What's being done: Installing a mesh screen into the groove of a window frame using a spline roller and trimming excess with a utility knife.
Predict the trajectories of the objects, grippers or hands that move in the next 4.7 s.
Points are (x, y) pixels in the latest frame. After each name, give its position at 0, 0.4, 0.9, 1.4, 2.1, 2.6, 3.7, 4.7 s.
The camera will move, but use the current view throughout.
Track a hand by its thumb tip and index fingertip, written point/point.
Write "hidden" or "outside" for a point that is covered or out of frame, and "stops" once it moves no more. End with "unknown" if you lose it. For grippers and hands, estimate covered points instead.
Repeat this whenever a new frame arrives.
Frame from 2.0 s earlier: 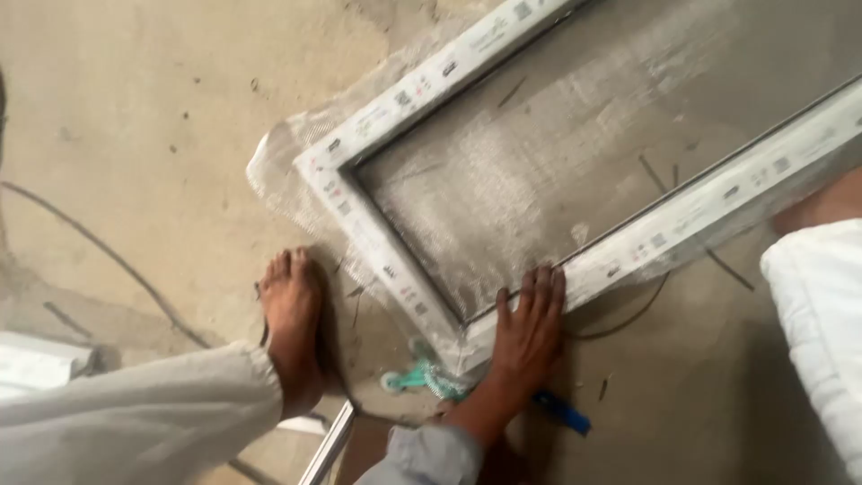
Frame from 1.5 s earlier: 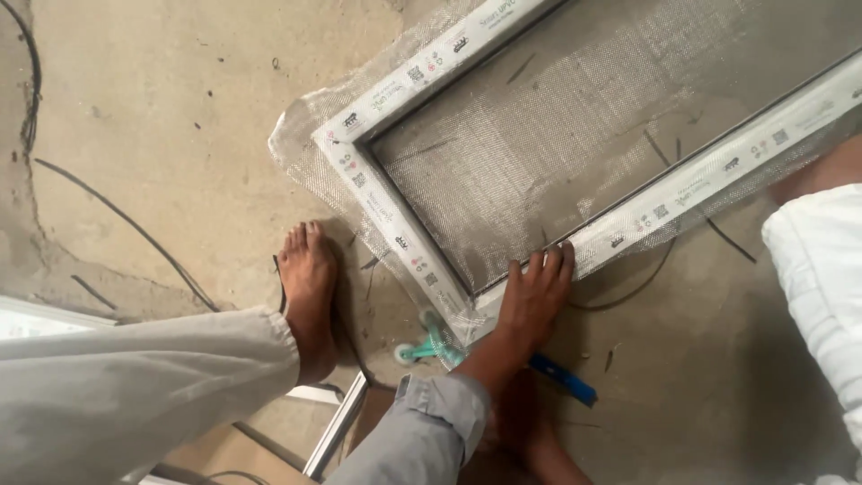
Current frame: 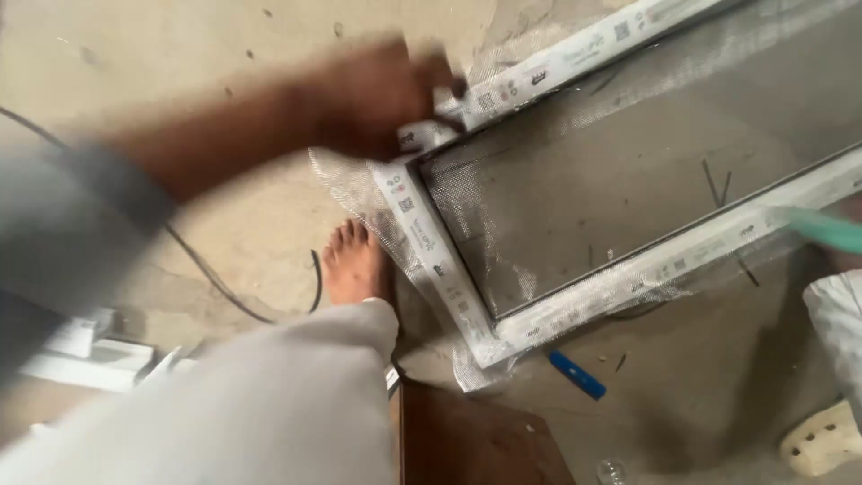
teal spline roller with white wheels: (824, 229) (499, 175) (455, 183) (443, 189) (427, 190) (436, 213) (466, 202) (452, 202)
left hand: (372, 201)/(375, 157) (420, 180)/(457, 107) (402, 184)/(450, 100) (404, 188)/(445, 101) (401, 176)/(440, 104) (402, 178)/(442, 110) (408, 162)/(451, 102) (401, 167)/(442, 103)
right hand: (790, 301)/(746, 253) (523, 173)/(487, 149) (479, 176)/(446, 154) (471, 187)/(442, 159) (443, 194)/(446, 167) (448, 195)/(452, 183) (466, 213)/(454, 168) (459, 195)/(447, 168)

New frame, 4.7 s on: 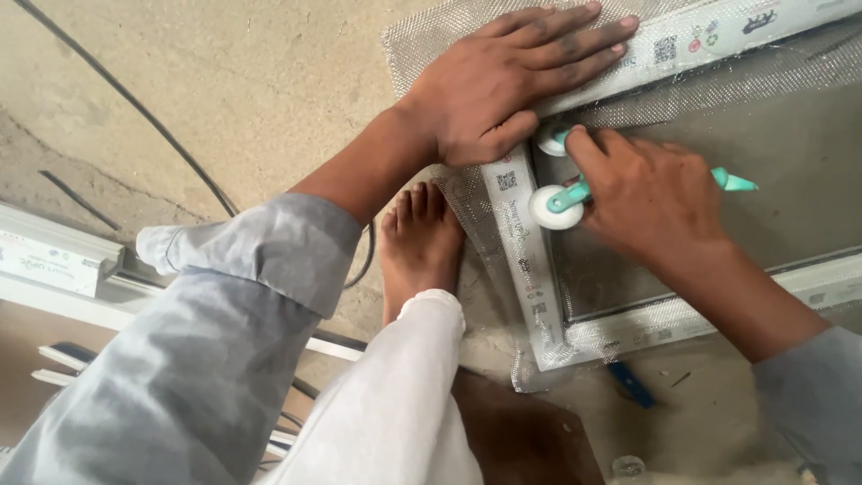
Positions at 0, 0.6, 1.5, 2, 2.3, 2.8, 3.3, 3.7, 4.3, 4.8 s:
teal spline roller with white wheels: (586, 187) (580, 188) (562, 188) (597, 188) (633, 303) (619, 312) (617, 309) (625, 335) (610, 329) (591, 328)
left hand: (531, 129)/(618, 38) (526, 127)/(620, 38) (536, 122)/(619, 43) (555, 124)/(640, 38) (478, 238)/(496, 226) (443, 225)/(472, 230) (459, 222)/(493, 227) (464, 249)/(469, 246) (478, 238)/(467, 254) (493, 231)/(464, 258)
right hand: (589, 175)/(584, 137) (585, 174)/(584, 135) (564, 179)/(571, 148) (600, 218)/(616, 154) (629, 311)/(632, 274) (620, 321)/(628, 289) (616, 320)/(620, 289) (625, 357)/(637, 341) (606, 349)/(625, 333) (592, 356)/(610, 338)

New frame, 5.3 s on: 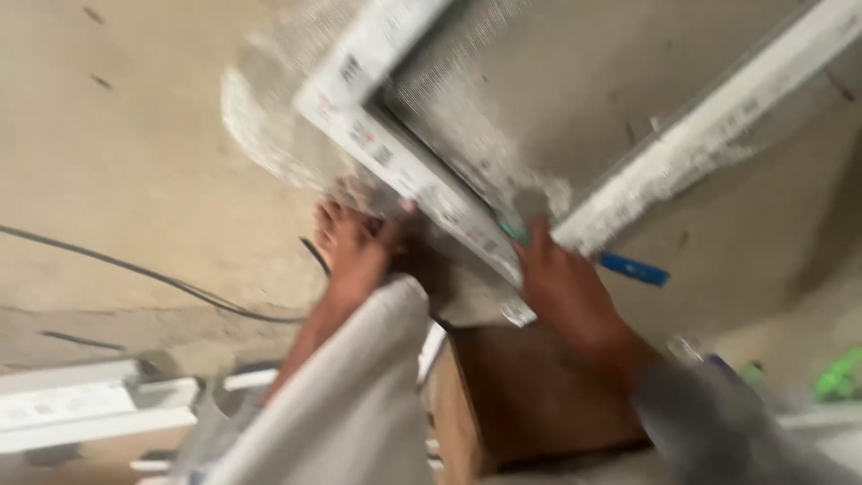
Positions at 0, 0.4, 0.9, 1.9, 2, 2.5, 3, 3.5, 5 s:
teal spline roller with white wheels: (516, 233) (501, 211) (470, 195) (408, 140) (441, 182) (545, 193) (546, 230) (539, 247) (430, 111)
left hand: (412, 221)/(407, 245) (423, 219)/(418, 244) (418, 223)/(426, 241) (405, 222)/(414, 251) (401, 220)/(410, 246) (405, 257)/(407, 245) (403, 263)/(404, 252) (389, 287)/(378, 234) (418, 241)/(412, 247)
right hand: (519, 249)/(537, 227) (502, 227)/(524, 202) (472, 219)/(490, 205) (414, 173)/(440, 132) (438, 195)/(463, 156) (536, 201)/(554, 205) (553, 238)/(558, 196) (548, 261)/(550, 217) (427, 133)/(441, 127)

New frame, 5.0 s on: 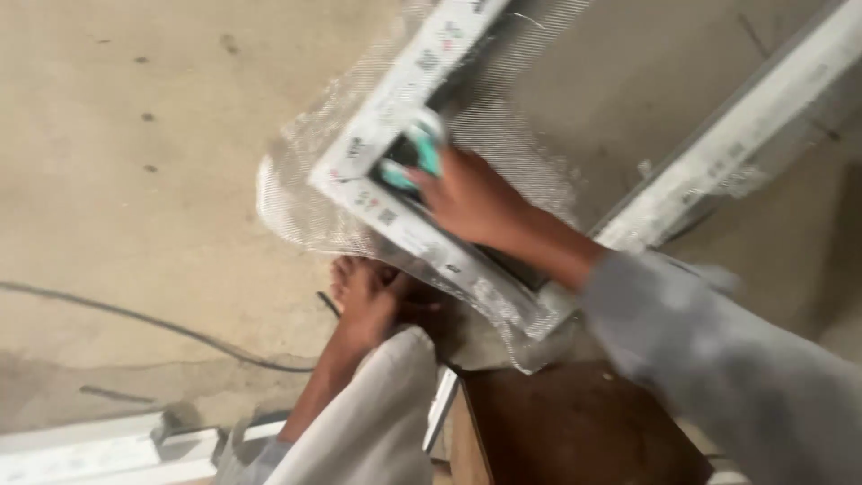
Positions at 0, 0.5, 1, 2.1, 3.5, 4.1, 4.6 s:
teal spline roller with white wheels: (420, 158) (478, 212) (514, 261) (590, 326) stops
blue utility knife: hidden hidden hidden (621, 306) (454, 173) (431, 172) (417, 173)
left hand: (414, 277)/(410, 282) (420, 256)/(349, 243) (419, 257)/(342, 238) (249, 164)/(161, 144) (366, 151)/(364, 113) (365, 149)/(374, 104) (357, 144)/(367, 108)
right hand: (416, 179)/(430, 172) (481, 233)/(487, 202) (520, 282)/(518, 234) (627, 323)/(623, 303) (422, 192)/(419, 172) (408, 193)/(410, 183) (414, 197)/(403, 186)

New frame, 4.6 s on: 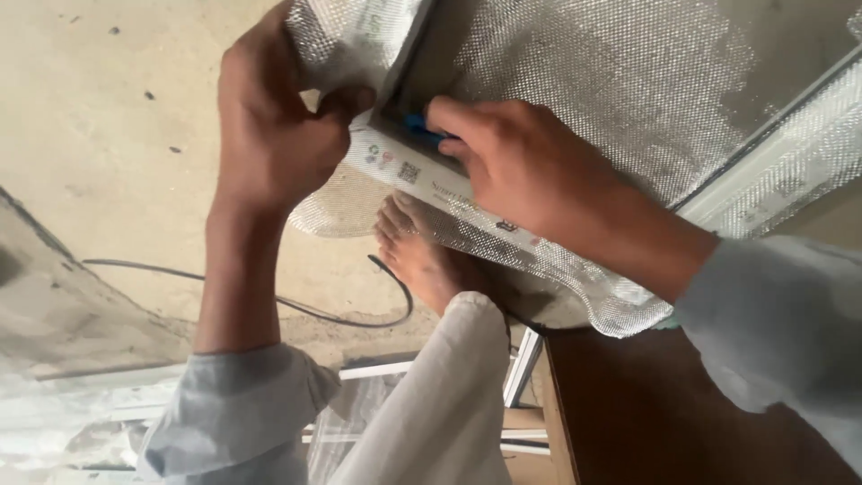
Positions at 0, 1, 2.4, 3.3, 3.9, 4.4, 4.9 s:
blue utility knife: (424, 128) (437, 136) (521, 171) (449, 151) (430, 139) (508, 159) (505, 137)
left hand: (356, 94)/(351, 39) (362, 96)/outside (369, 188)/(369, 175) (380, 185)/(368, 170) (376, 183)/(343, 152) (374, 185)/(364, 170) (370, 193)/(366, 178)
right hand: (451, 150)/(436, 138) (478, 157)/(441, 132) (538, 185)/(517, 133) (487, 173)/(454, 127) (467, 163)/(428, 122) (555, 199)/(529, 193) (545, 182)/(510, 119)

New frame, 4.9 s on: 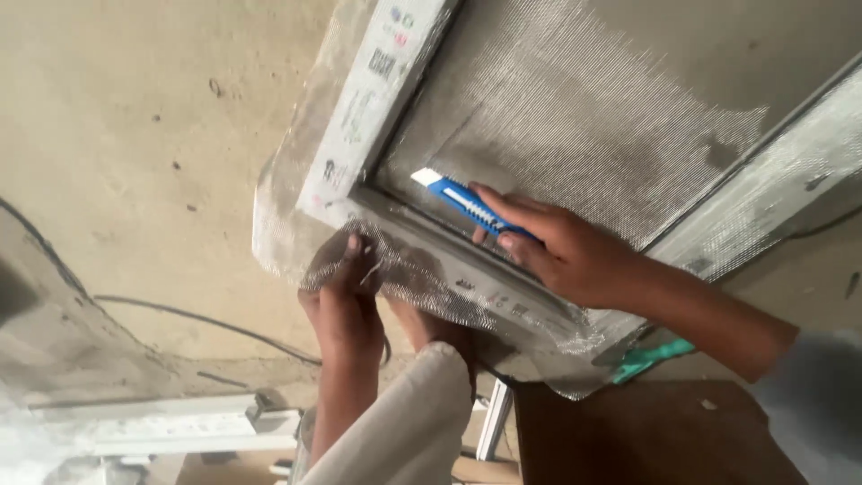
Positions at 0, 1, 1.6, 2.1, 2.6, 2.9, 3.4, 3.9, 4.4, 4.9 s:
blue utility knife: (469, 205) (416, 208) (489, 248) (488, 254) (461, 243) (575, 271) (528, 262) (501, 258) (547, 261) (531, 282)
left hand: (352, 246)/(350, 232) (377, 237)/(363, 231) (367, 250)/(359, 235) (390, 288)/(391, 280) (424, 279)/(409, 261) (412, 283)/(402, 277) (430, 315)/(418, 301) (458, 305)/(458, 295) (444, 304)/(414, 260) (450, 317)/(440, 307)
right hand: (501, 244)/(474, 189) (454, 234)/(421, 195) (564, 281)/(498, 234) (531, 283)/(484, 236) (508, 272)/(463, 234) (630, 308)/(552, 276) (570, 287)/(519, 241) (545, 288)/(499, 246) (614, 266)/(544, 239) (585, 314)/(528, 268)

